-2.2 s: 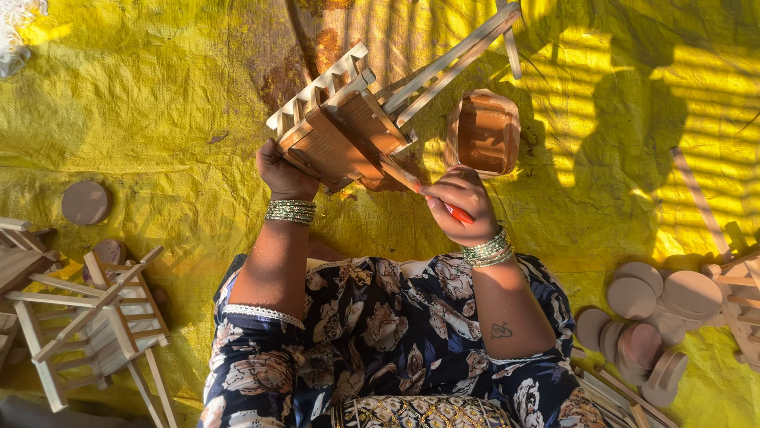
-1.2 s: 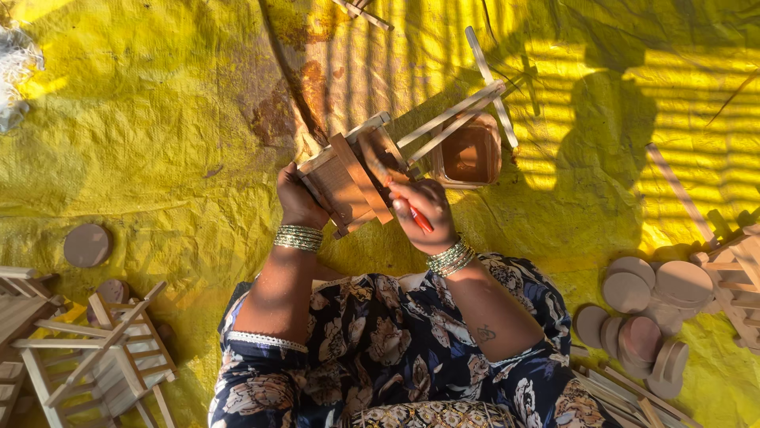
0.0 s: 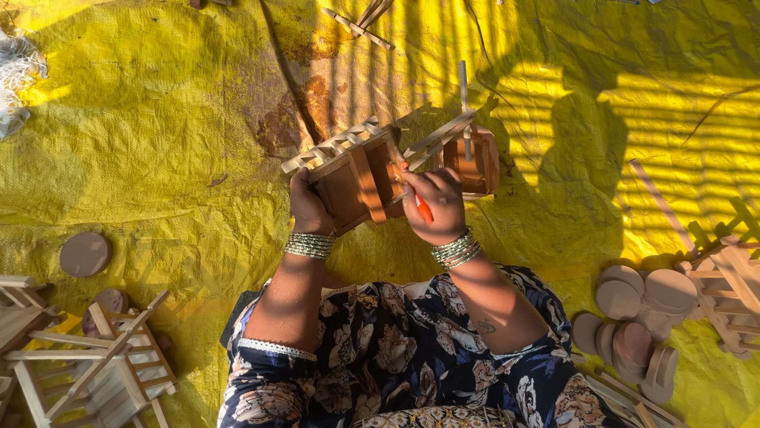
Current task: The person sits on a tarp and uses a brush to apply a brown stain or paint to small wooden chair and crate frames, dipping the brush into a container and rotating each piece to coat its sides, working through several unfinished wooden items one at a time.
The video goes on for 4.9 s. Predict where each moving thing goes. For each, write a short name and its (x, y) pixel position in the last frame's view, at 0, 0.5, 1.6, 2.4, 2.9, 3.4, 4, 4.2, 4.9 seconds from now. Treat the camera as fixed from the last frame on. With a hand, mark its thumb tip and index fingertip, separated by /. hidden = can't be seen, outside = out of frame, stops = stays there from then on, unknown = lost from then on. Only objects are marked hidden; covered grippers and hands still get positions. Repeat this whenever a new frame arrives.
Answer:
small wooden toy cart frame, partly stained brown: (356, 176) (355, 176) (350, 173) (340, 176) (329, 173) (331, 176) stops
paintbrush with orange-red handle: (411, 184) (446, 159) (412, 166) (392, 186) (400, 194) (390, 185) (389, 171) (390, 188) (397, 211)
left hand: (301, 168)/(317, 157) (307, 167)/(321, 162) (296, 164)/(313, 156) (279, 162)/(301, 155) (300, 168)/(317, 181) (297, 158)/(322, 151) (315, 163)/(337, 149) (308, 161)/(329, 147) (301, 161)/(324, 147)
right hand: (409, 184)/(404, 172) (450, 167)/(444, 159) (414, 178)/(409, 165) (394, 201)/(391, 185) (402, 205)/(397, 189) (393, 197)/(389, 184) (393, 188)/(390, 171) (393, 204)/(388, 187) (399, 222)/(393, 208)

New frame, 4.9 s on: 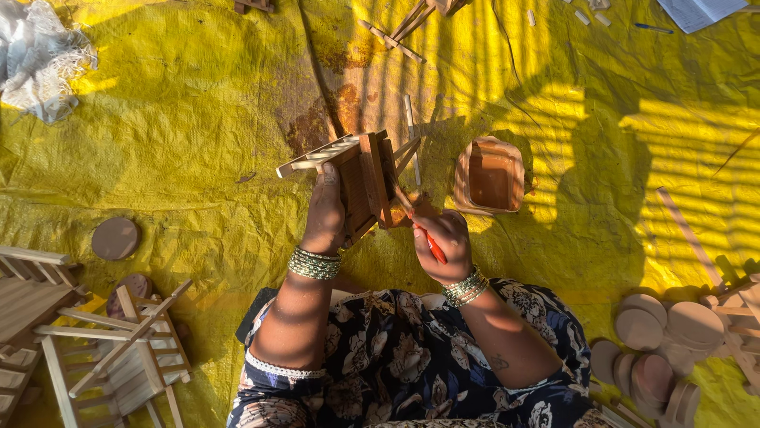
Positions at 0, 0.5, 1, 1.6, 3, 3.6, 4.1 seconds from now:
small wooden toy cart frame, partly stained brown: (360, 178) (363, 179) (369, 182) (365, 180) (355, 184) stops
paintbrush with orange-red handle: (417, 221) (415, 197) (429, 193) (426, 214) (424, 210) (415, 221) (419, 218)
left hand: (328, 165)/(351, 153) (337, 166)/(360, 150) (344, 176)/(362, 159) (340, 170)/(364, 153) (320, 167)/(347, 155) (302, 167)/(335, 155) (308, 169)/(337, 157)
right hand: (418, 232)/(414, 217) (420, 203)/(417, 193) (429, 193)/(426, 188) (428, 223)/(422, 212) (426, 218)/(421, 207) (421, 230)/(414, 218) (420, 223)/(417, 214)

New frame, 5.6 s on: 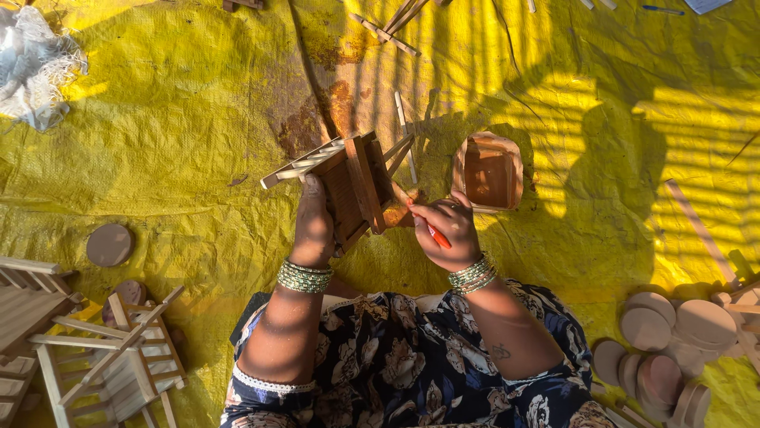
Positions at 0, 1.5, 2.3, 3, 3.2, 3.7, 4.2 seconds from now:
small wooden toy cart frame, partly stained brown: (350, 185) (344, 188) (337, 186) (340, 175) (330, 165) (332, 161) (351, 181)
paintbrush with orange-red handle: (418, 214) (433, 209) (423, 214) (410, 209) (413, 222) (410, 214) (419, 216)
left hand: (310, 176)/(338, 157) (289, 170)/(321, 162) (302, 169)/(320, 164) (311, 175)/(314, 164) (301, 177)/(297, 157) (283, 179)/(295, 165) (312, 186)/(320, 169)
right hand: (418, 220)/(413, 210) (437, 207)/(430, 203) (429, 215)/(424, 208) (412, 225)/(410, 205) (415, 231)/(411, 216) (416, 221)/(409, 207) (422, 221)/(417, 207)

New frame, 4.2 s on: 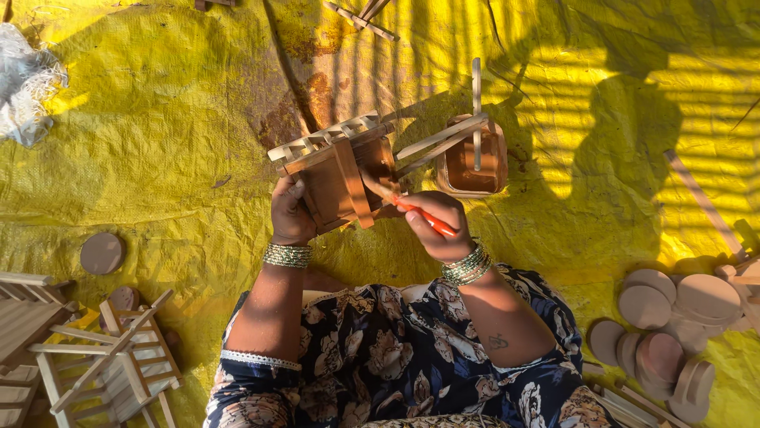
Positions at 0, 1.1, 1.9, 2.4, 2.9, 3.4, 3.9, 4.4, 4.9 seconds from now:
small wooden toy cart frame, partly stained brown: (340, 174) (351, 185) (328, 170) (340, 158) (343, 163) (350, 162) (334, 158) (346, 167) (345, 174)
paintbrush with orange-red handle: (406, 206) (405, 200) (387, 216) (389, 193) (392, 197) (389, 206) (433, 179) (436, 192) (436, 201)
left hand: (300, 182)/(308, 165) (331, 186)/(334, 170) (302, 199)/(294, 170) (347, 190)/(337, 164) (325, 189)/(330, 167) (339, 197)/(346, 172) (303, 196)/(315, 183) (325, 208)/(334, 190) (328, 221)/(335, 199)
right hand: (410, 211)/(404, 196) (417, 208)/(409, 193) (402, 239)/(397, 215) (393, 219)/(391, 194) (395, 214)/(394, 194) (390, 226)/(388, 202) (451, 184)/(438, 177) (456, 193)/(450, 187) (448, 209)/(445, 199)

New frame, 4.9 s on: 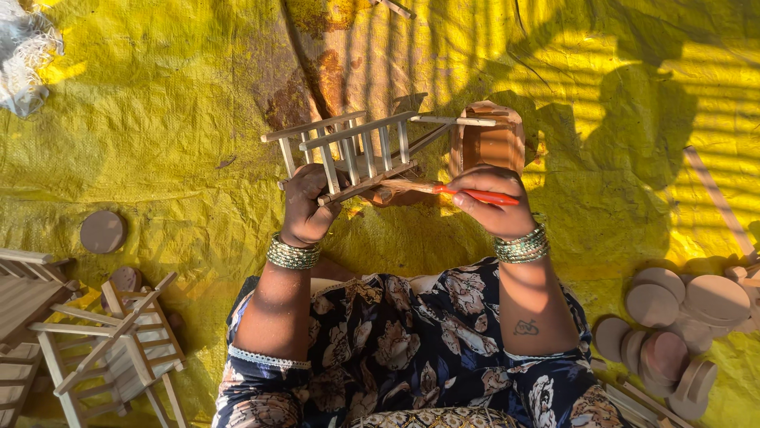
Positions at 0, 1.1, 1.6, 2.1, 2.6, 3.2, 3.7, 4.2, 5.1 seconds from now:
small wooden toy cart frame, partly stained brown: (354, 158) (351, 155) (351, 152) (350, 149) (329, 141) (329, 164) (335, 166) (341, 152) (348, 149)
paintbrush with orange-red handle: (446, 190) (436, 191) (449, 188) (453, 192) (430, 205) (420, 178) (416, 186) (428, 173) (439, 169)
left hand: (336, 207)/(343, 185) (333, 198)/(334, 179) (347, 206)/(344, 180) (344, 203)/(335, 190) (316, 178)/(317, 161) (282, 167)/(301, 168) (294, 177)/(304, 168) (317, 186)/(324, 172) (348, 183)/(336, 164)
right hand: (459, 198)/(456, 189) (450, 192)/(447, 187) (456, 193)/(454, 186) (459, 198)/(458, 190) (433, 218)/(429, 207) (426, 192)/(425, 175) (424, 196)/(421, 183) (430, 185)/(429, 172) (443, 176)/(441, 164)

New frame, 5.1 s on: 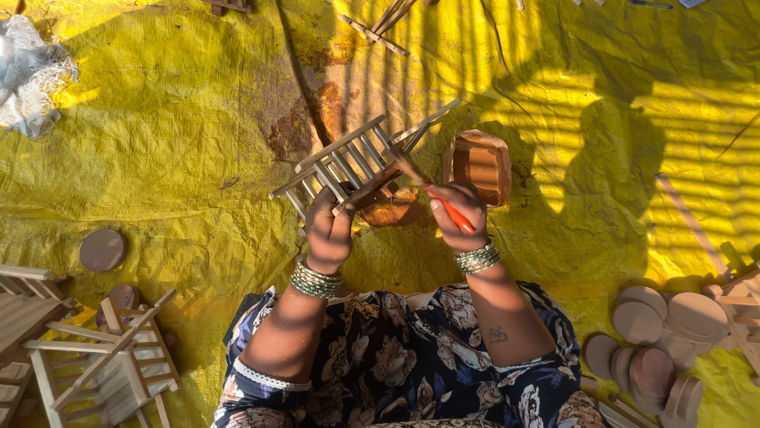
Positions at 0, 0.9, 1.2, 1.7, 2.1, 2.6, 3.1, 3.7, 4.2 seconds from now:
small wooden toy cart frame, partly stained brown: (347, 172) (366, 175) (372, 172) (365, 170) (367, 164) (365, 163) (328, 154) (313, 186) (313, 192)
paintbrush with orange-red handle: (432, 193) (455, 152) (475, 140) (407, 197) (421, 204) (415, 181) (481, 181) (422, 248) (457, 223)
left hand: (345, 204)/(335, 187) (371, 201)/(382, 191) (380, 204)/(384, 196) (369, 196)/(392, 180) (364, 195)/(395, 174) (346, 179)/(369, 140) (306, 149)/(310, 134) (240, 176)/(267, 157) (268, 196)/(260, 182)
right hand: (436, 199)/(434, 188) (461, 130)/(455, 140) (484, 116)/(477, 124) (417, 190)/(416, 196) (430, 198)/(427, 201) (418, 185)/(416, 187) (486, 180)/(481, 177) (413, 241)/(413, 230) (462, 216)/(456, 212)

